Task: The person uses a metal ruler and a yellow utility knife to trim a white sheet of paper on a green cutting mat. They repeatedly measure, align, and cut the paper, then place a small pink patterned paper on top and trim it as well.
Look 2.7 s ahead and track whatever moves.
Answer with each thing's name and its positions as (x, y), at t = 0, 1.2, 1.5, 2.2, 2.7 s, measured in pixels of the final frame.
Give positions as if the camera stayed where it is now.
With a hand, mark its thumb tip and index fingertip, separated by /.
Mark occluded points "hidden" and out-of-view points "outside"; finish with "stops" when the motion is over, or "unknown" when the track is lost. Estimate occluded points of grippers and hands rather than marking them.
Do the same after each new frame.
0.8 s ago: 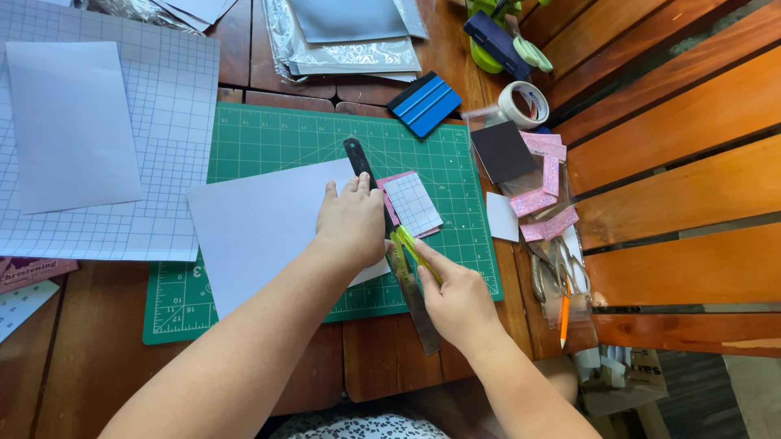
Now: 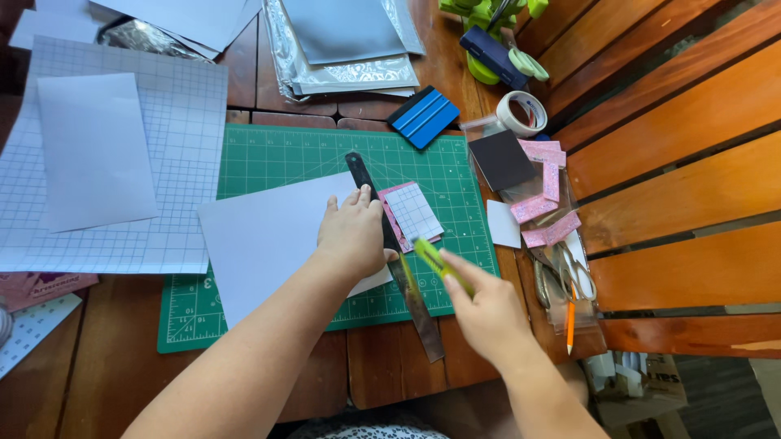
yellow utility knife: (442, 267) (394, 212) (401, 225) (416, 257) (426, 278)
right hand: (450, 281)/(444, 250) (401, 223)/(391, 201) (410, 238)/(399, 215) (428, 277)/(415, 250) (441, 299)/(427, 273)

